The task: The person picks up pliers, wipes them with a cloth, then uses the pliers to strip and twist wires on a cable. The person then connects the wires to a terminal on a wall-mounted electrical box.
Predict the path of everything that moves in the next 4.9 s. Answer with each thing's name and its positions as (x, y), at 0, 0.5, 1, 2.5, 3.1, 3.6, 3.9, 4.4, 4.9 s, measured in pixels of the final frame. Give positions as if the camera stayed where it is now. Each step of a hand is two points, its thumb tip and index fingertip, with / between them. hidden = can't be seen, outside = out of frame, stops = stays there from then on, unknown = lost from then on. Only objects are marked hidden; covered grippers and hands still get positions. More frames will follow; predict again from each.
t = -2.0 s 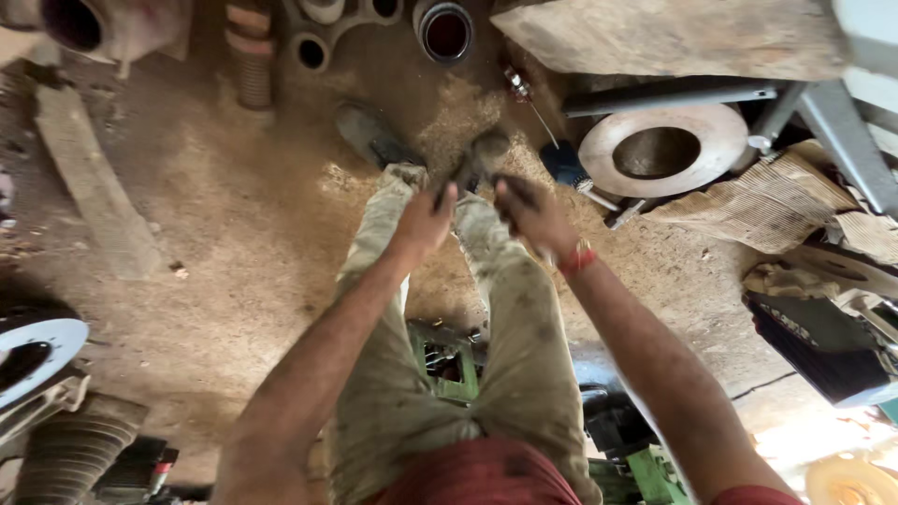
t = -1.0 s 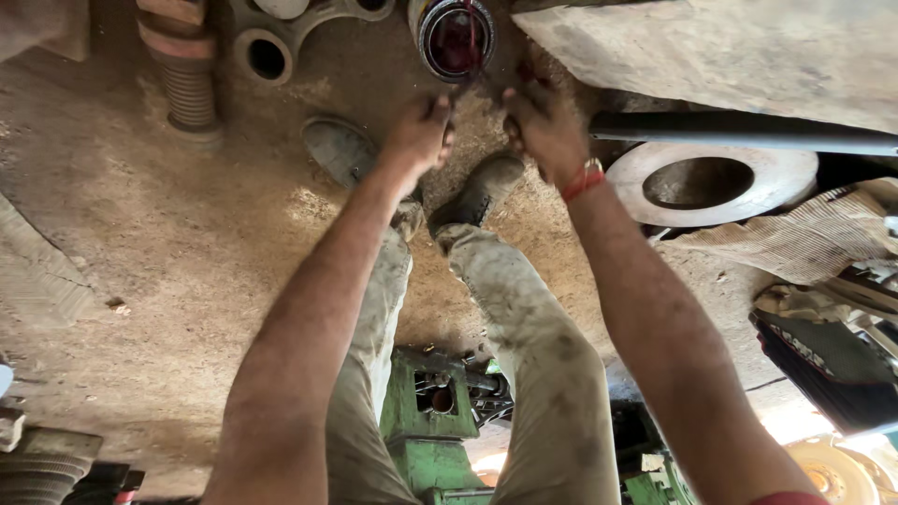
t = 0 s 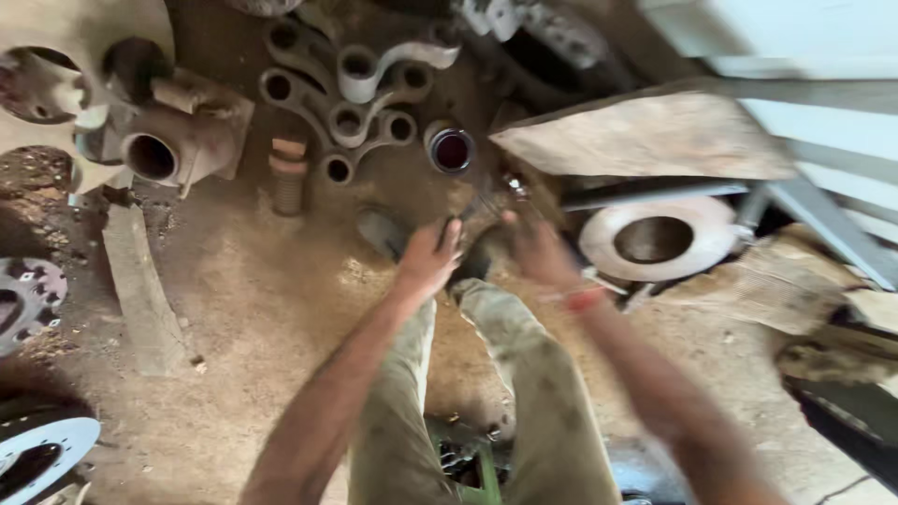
blue-handled pliers: (477, 208) (593, 454) outside outside outside outside outside outside outside
left hand: (463, 225)/(461, 241) (525, 478)/(507, 456) outside outside outside outside outside outside outside
right hand: (514, 226)/(516, 232) outside/(601, 491) outside outside outside outside outside outside outside

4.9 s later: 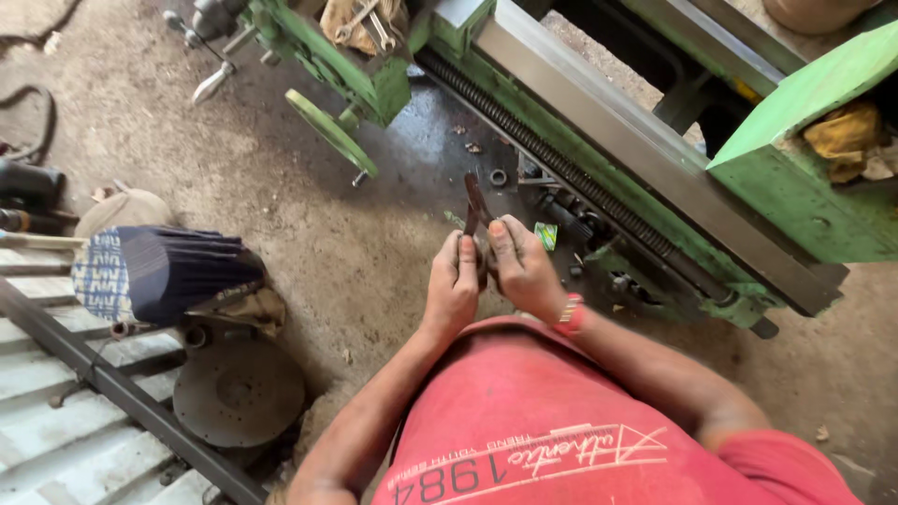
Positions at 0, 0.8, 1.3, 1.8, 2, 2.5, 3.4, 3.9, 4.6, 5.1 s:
blue-handled pliers: (476, 212) (549, 204) (587, 210) (589, 209) (562, 185) (522, 160) (540, 167) (550, 205) (575, 232) (572, 250)
left hand: (461, 232)/(463, 252) (529, 230)/(522, 250) (558, 219)/(552, 241) (574, 206)/(569, 213) (550, 197)/(543, 211) (490, 192)/(501, 211) (468, 191)/(490, 175) (494, 232)/(500, 200) (507, 215)/(539, 221) (529, 215)/(552, 205)
right hand: (508, 220)/(506, 227) (570, 216)/(572, 236) (631, 204)/(613, 209) (605, 210)/(601, 227) (585, 188)/(587, 209) (567, 183)/(567, 201) (573, 181)/(566, 206) (584, 218)/(587, 244) (579, 242)/(561, 248) (568, 266)/(558, 259)

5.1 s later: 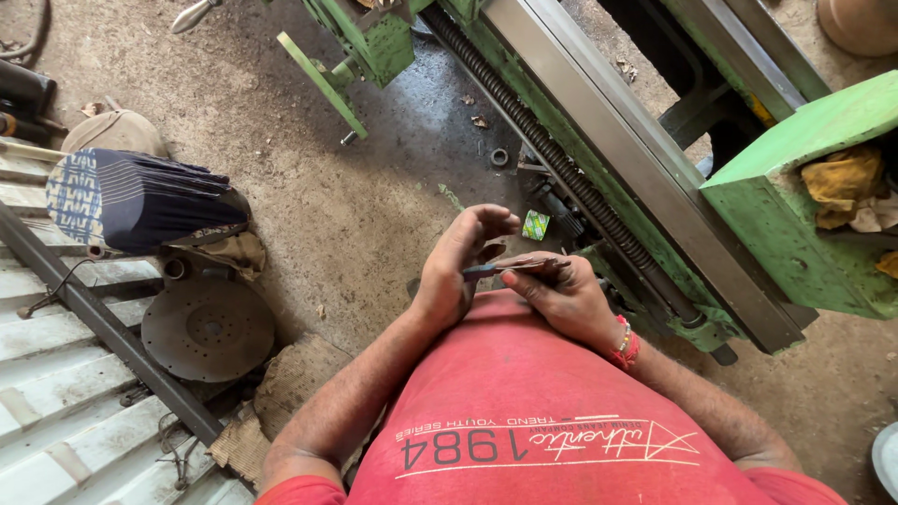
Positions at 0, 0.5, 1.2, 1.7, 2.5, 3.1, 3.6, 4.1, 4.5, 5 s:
blue-handled pliers: (516, 264) (529, 273) (587, 232) (621, 194) (761, 180) (803, 177) (796, 183) (779, 199) (765, 213) (800, 218)
dirty yellow cloth: (842, 184) (842, 184) (842, 184) (842, 184) (842, 200) (849, 184) (814, 192) (843, 189) (825, 196) (828, 192)
left hand: (475, 221)/(504, 214) (506, 249)/(516, 232) (548, 243)/(551, 248) (599, 202)/(605, 219) (751, 205)/(747, 204) (788, 223)/(785, 218) (783, 221)/(775, 222) (756, 229)/(754, 222) (750, 225)/(742, 224) (779, 220)/(780, 228)
right hand: (511, 278)/(503, 269) (510, 281)/(509, 278) (585, 248)/(587, 221) (840, 206)/(826, 213) (875, 245)/(864, 229) (821, 197)/(822, 204) (798, 206)/(782, 226) (806, 212)/(822, 208) (825, 205)/(814, 206) (814, 225)/(806, 212)

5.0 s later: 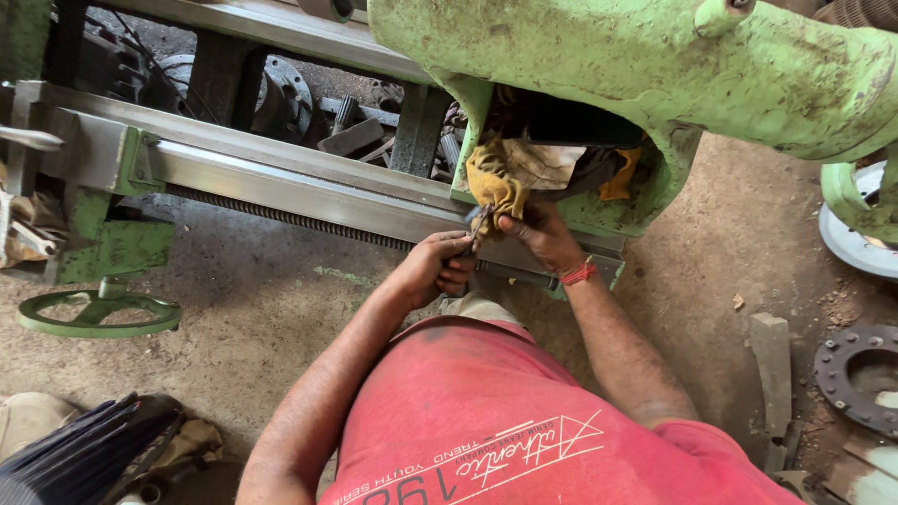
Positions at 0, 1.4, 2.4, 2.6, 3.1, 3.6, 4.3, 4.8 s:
blue-handled pliers: (480, 227) (472, 223) (460, 193) (458, 194) (447, 213) (301, 260) (35, 427) outside
dirty yellow cloth: (494, 182) (485, 191) (470, 192) (475, 200) (463, 201) (470, 197) (150, 399) hidden
left hand: (466, 239)/(467, 250) (476, 243)/(470, 259) (480, 202)/(478, 199) (479, 204)/(478, 201) (440, 197)/(449, 206) (288, 281)/(325, 278) (24, 450)/(60, 446) outside
right hand: (501, 220)/(495, 205) (494, 198)/(494, 196) (497, 222)/(498, 209) (495, 234)/(496, 218) (493, 200)/(501, 180) (487, 148)/(501, 153) (53, 435)/(74, 416) outside

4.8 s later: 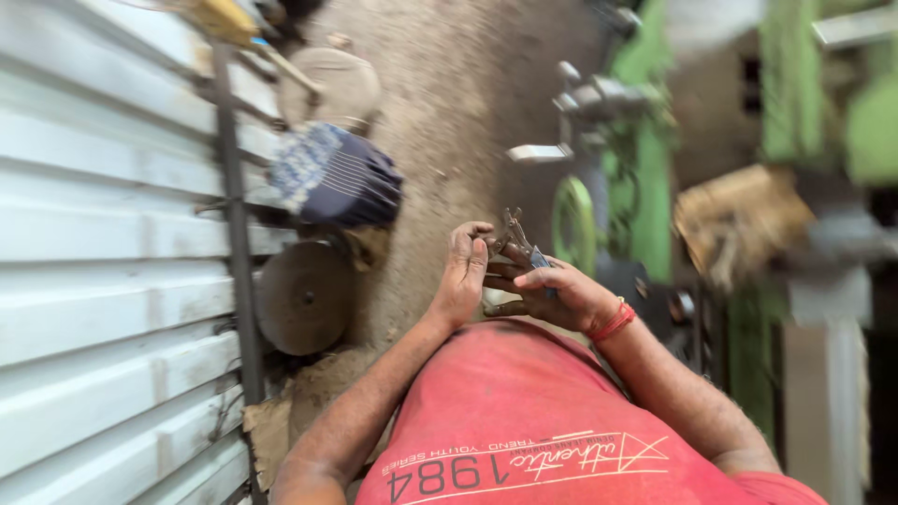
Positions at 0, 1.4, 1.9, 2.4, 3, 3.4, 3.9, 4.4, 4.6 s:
blue-handled pliers: (522, 245) outside outside outside outside outside outside outside outside
left hand: (479, 245)/(487, 232) outside outside outside outside outside outside outside outside
right hand: (523, 283)/(489, 246) outside outside outside outside outside outside outside outside

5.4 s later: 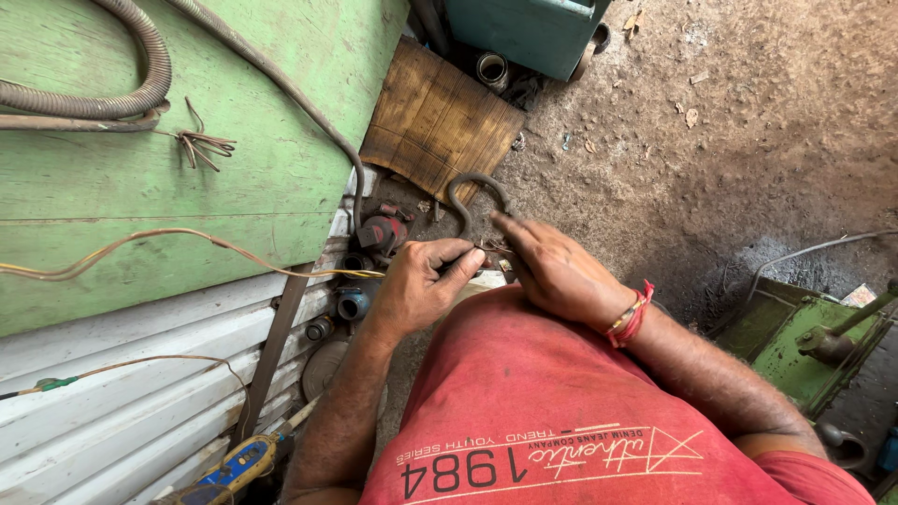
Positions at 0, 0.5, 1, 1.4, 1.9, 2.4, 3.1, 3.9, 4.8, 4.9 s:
blue-handled pliers: (505, 252) (497, 251) (494, 250) (491, 262) (485, 256) (488, 255) (493, 260) (489, 268) (617, 166) (632, 169)
thin yellow twin wire: (219, 240) (200, 224) (199, 226) (214, 227) (218, 231) (221, 217) (230, 221) (238, 236) (206, 303) (204, 290)
left hand: (483, 254)/(482, 253) (476, 250)/(475, 248) (477, 251)/(477, 250) (470, 259)/(469, 265) (466, 253)/(467, 266) (467, 249)/(461, 254) (466, 256)/(457, 264) (467, 281)/(461, 288) (470, 326)/(467, 340) (449, 322)/(453, 334)
right hand: (512, 267)/(496, 215) (504, 265)/(485, 217) (510, 276)/(471, 232) (515, 287)/(460, 233) (504, 284)/(465, 240) (503, 286)/(471, 246) (486, 271)/(480, 244) (495, 269)/(502, 251) (579, 170)/(564, 210) (599, 166)/(582, 200)

